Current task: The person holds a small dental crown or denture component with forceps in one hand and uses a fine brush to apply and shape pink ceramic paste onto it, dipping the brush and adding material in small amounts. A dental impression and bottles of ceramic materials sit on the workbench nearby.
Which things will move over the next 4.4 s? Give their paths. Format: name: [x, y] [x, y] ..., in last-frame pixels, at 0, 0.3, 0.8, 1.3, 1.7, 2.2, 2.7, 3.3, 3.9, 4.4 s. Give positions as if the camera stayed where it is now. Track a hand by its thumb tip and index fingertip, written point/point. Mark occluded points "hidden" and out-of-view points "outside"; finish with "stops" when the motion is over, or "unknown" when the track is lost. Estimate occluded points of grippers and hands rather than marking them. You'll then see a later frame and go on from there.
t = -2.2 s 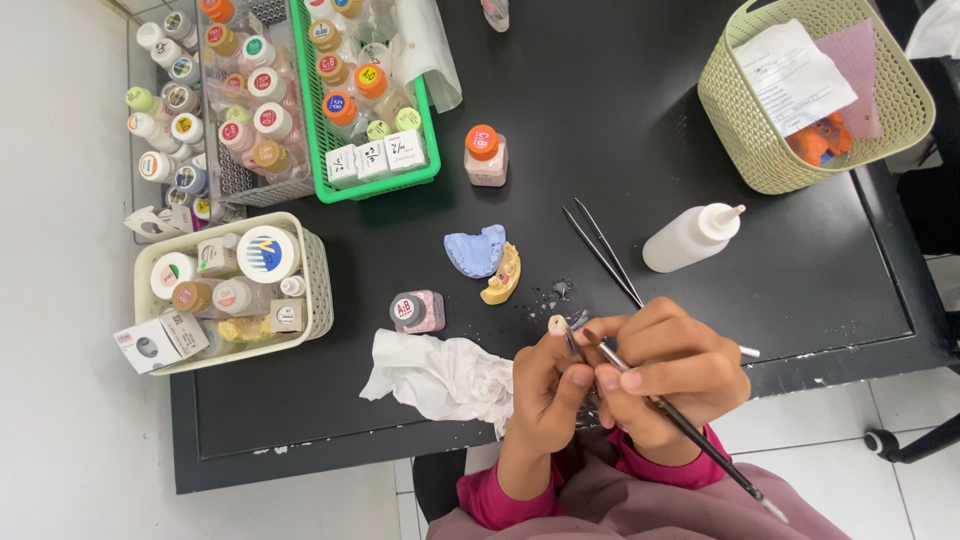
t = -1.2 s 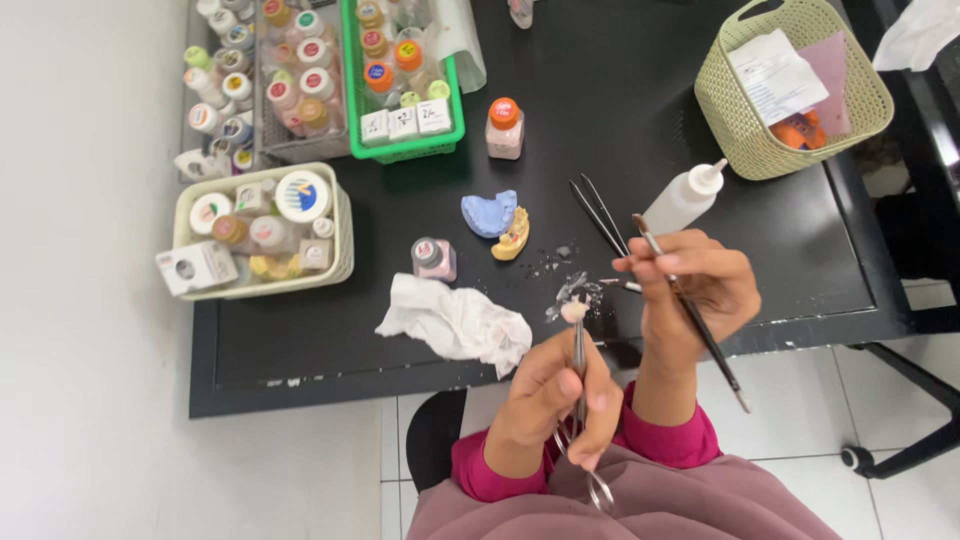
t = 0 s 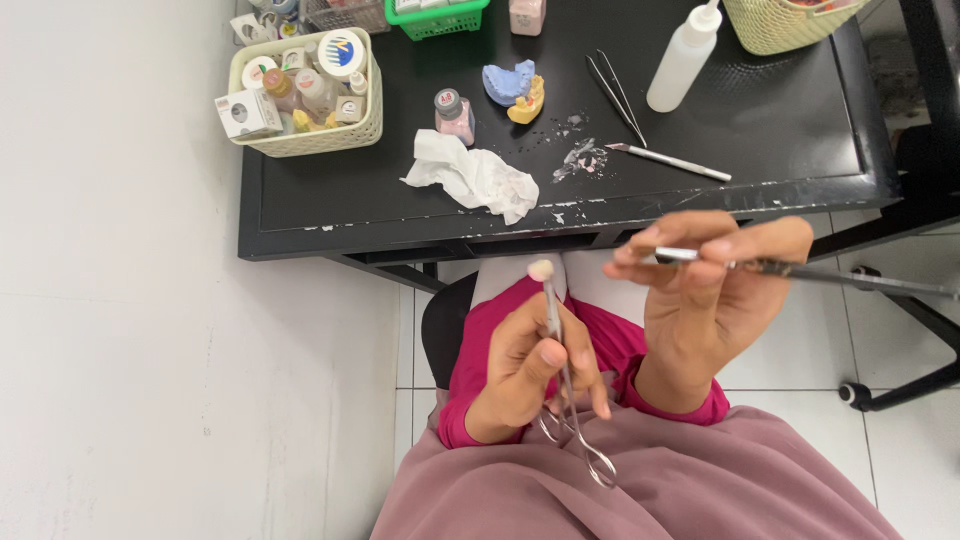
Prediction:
metal locking forceps: [566, 381] [493, 364] [508, 354] [573, 404] [585, 408] [584, 411] [586, 399] [587, 395] stops
small white dental crown: [540, 270] [445, 261] [471, 248] [562, 295] [576, 311] stops
fine black-handled brush: [802, 273] [696, 147] [580, 122] [816, 318] [770, 395] [776, 379] [766, 386] [763, 390] [772, 391] [773, 390]
left hand: [541, 347]/[573, 354] [455, 336]/[494, 340] [480, 320]/[512, 330] [575, 372]/[583, 381] [591, 383]/[597, 389] [587, 384]/[586, 394] [593, 378]/[605, 369] [599, 377]/[601, 372] [603, 375]/[608, 371] [601, 372]/[609, 365]
right hand: [710, 260]/[722, 246] [582, 170]/[602, 162] [535, 169]/[546, 159] [707, 290]/[768, 273] [627, 341]/[717, 350] [635, 344]/[729, 342] [621, 343]/[714, 342] [621, 335]/[709, 343] [622, 333]/[717, 342] [623, 332]/[719, 336]

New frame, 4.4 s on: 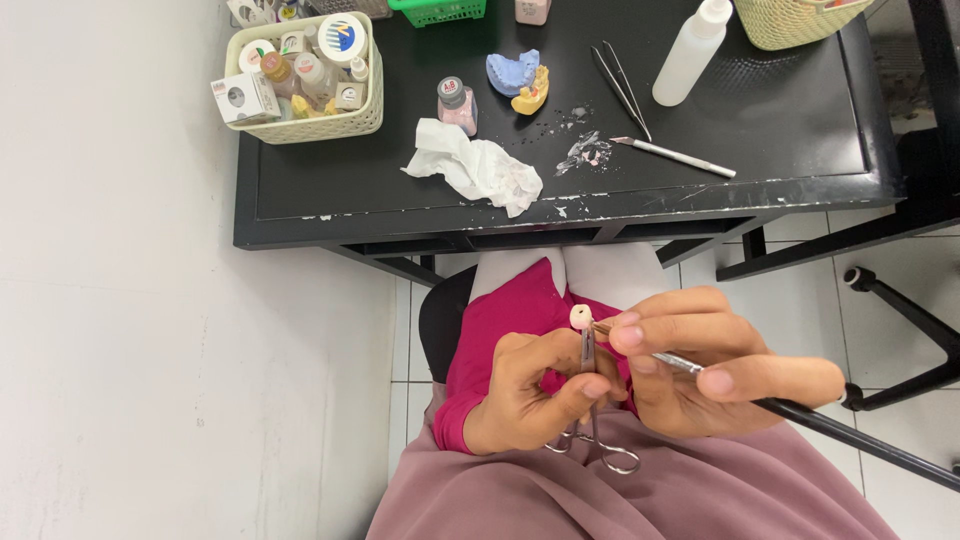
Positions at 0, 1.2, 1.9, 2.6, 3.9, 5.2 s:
metal locking forceps: [590, 397] [580, 421] [578, 421] [573, 340] [591, 360] [606, 362]
small white dental crown: [581, 316] [593, 316] [598, 316] [441, 315] [505, 267] [598, 276]
fine black-handled brush: [780, 407] [797, 386] [823, 399] [772, 384] [771, 391] [776, 349]
left hand: [602, 379]/[610, 371] [589, 385]/[600, 406] [577, 387]/[598, 410] [525, 345]/[540, 315] [554, 369]/[571, 342] [619, 365]/[611, 342]
right hand: [627, 341]/[726, 350] [657, 348]/[751, 344] [707, 385]/[753, 360] [661, 366]/[686, 336] [644, 412]/[650, 367] [613, 373]/[610, 339]

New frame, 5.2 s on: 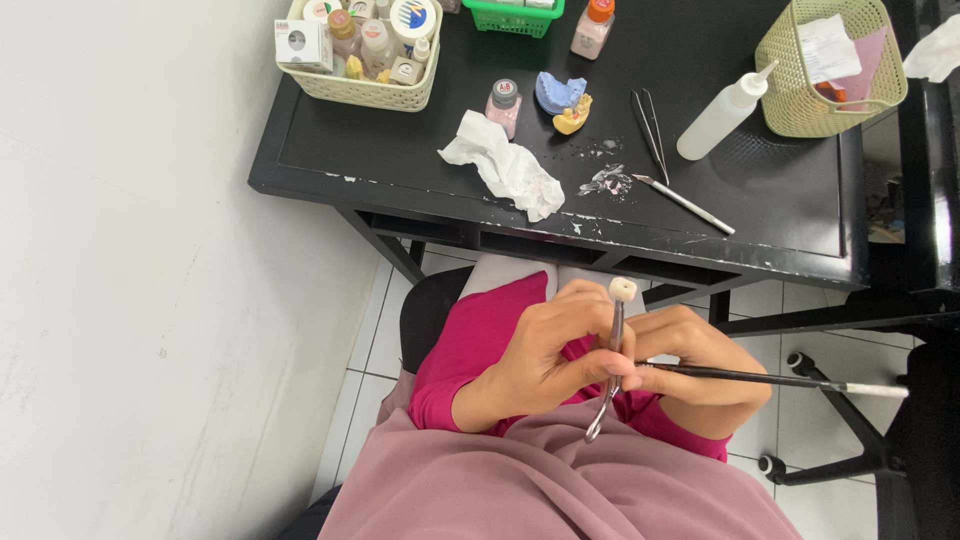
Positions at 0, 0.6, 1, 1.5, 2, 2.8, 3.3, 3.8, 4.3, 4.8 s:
metal locking forceps: [614, 368] [610, 410] [623, 429] [625, 425] [625, 420] stops
small white dental crown: [622, 289] [647, 311] [648, 330] [639, 327] stops
fine black-handled brush: [765, 378] [801, 396] [841, 430] [828, 436] [811, 448] [809, 444] [810, 441] [811, 439] stops
left hand: [629, 370]/[620, 352] [630, 407]/[618, 396] [643, 428]/[620, 412] [648, 420]/[627, 406] stops
right hand: [615, 380]/[622, 347] [746, 354]/[775, 342] [751, 408]/[752, 381] [731, 380]/[778, 384] [716, 383]/[773, 385] [716, 367]/[761, 380] [718, 370]/[763, 379] [716, 370]/[761, 379] [715, 358]/[766, 375] [726, 369]/[770, 380]

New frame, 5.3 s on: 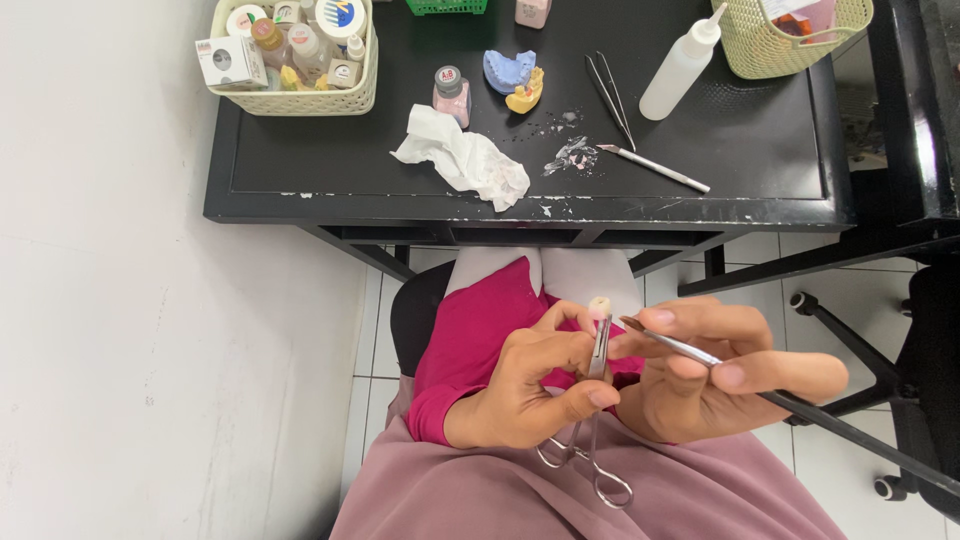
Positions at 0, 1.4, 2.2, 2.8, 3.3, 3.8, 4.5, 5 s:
metal locking forceps: [591, 409] [602, 392] [606, 398] [604, 400] [604, 399] [599, 397] stops
left hand: [611, 401]/[592, 392] [625, 389]/[588, 386] [628, 397]/[595, 392] [626, 395]/[587, 392] [625, 396]/[594, 391] [621, 393]/[582, 392] [620, 388]/[584, 391] [608, 386]/[605, 376]
right hand: [683, 325]/[736, 343] [729, 390]/[727, 338] [711, 379]/[738, 336] [697, 378]/[723, 343] [699, 376]/[725, 344] [706, 382]/[727, 342] [691, 378]/[722, 340] [715, 401]/[722, 352]

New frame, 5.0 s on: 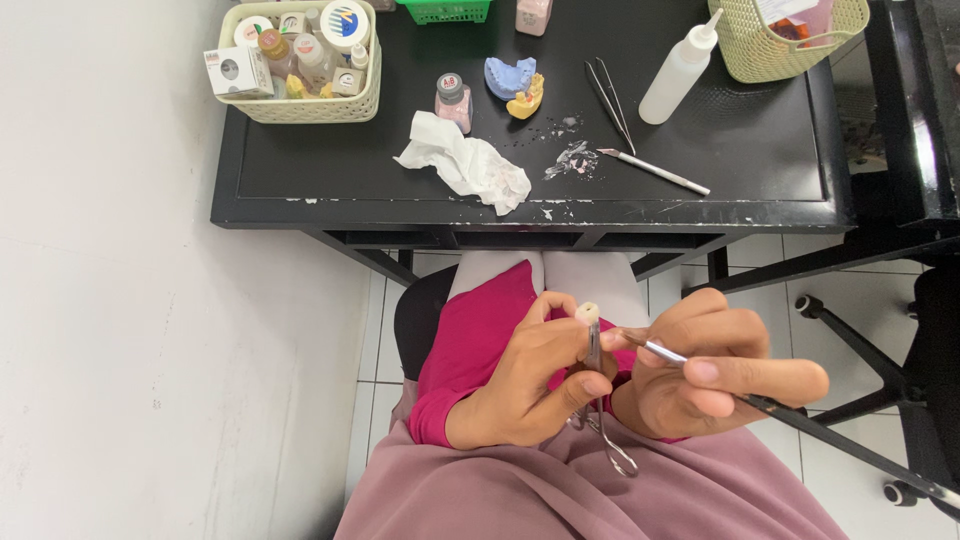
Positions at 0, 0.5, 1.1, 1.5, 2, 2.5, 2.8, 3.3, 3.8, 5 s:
fine black-handled brush: [787, 417] [780, 414] [775, 414] [775, 418] [772, 421] stops
left hand: [604, 389]/[602, 379] [609, 388]/[620, 352] [578, 373]/[614, 349] [591, 370]/[589, 382] [593, 371]/[595, 375] [594, 372]/[595, 371] [593, 376]/[598, 369] [591, 375]/[592, 373] [590, 373]/[605, 357] [590, 373]/[602, 354]
right hand: [707, 405]/[715, 356] [680, 395]/[705, 353] [694, 398]/[698, 352] [673, 361]/[734, 354] [661, 355]/[726, 353] [662, 359]/[726, 360] [654, 357]/[719, 358] stops

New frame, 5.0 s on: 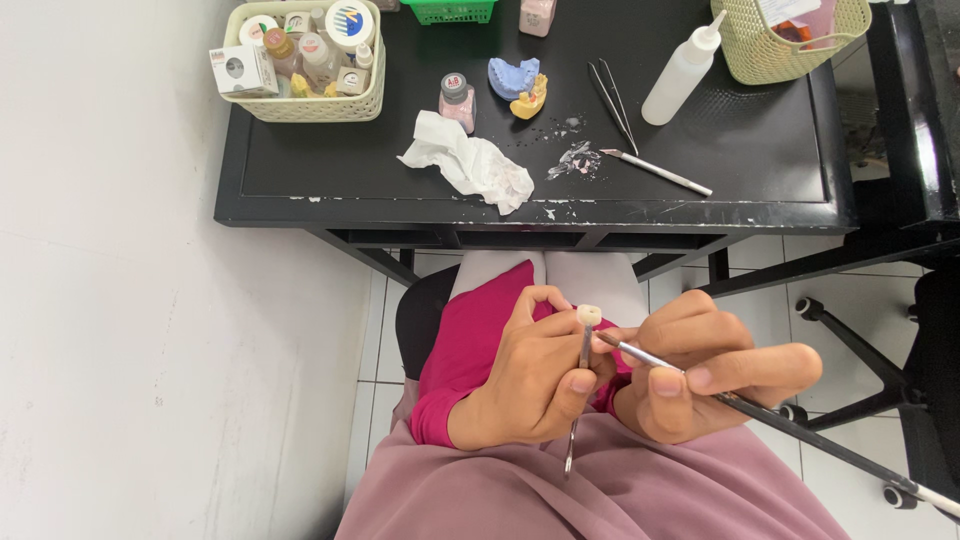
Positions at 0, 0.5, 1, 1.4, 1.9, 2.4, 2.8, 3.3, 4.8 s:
metal locking forceps: [579, 395] [577, 390] [573, 390] [576, 389] [582, 390] [581, 390] [581, 390] [579, 390] [601, 393]
small white dental crown: [588, 315] [588, 311] [594, 309] [588, 306] [588, 309] [584, 310] [581, 312] [579, 312] [617, 307]
fine black-handled brush: [775, 420] [775, 407] [780, 421] [729, 413] [681, 413] [675, 419] [674, 422] [667, 425] [712, 329]
left hand: [594, 370]/[605, 351] [584, 371]/[591, 383] [568, 370]/[577, 402] [585, 372]/[593, 380] [598, 366]/[599, 366] [600, 366]/[598, 363] [598, 368]/[601, 354] [592, 366]/[599, 356] [610, 382]/[611, 386]
right hand: [656, 357]/[723, 358] [666, 356]/[724, 348] [679, 367]/[733, 358] [656, 357]/[717, 357] [634, 346]/[693, 357] [631, 354]/[683, 363] [629, 357]/[680, 366] [617, 361]/[657, 367] [623, 333]/[664, 318]

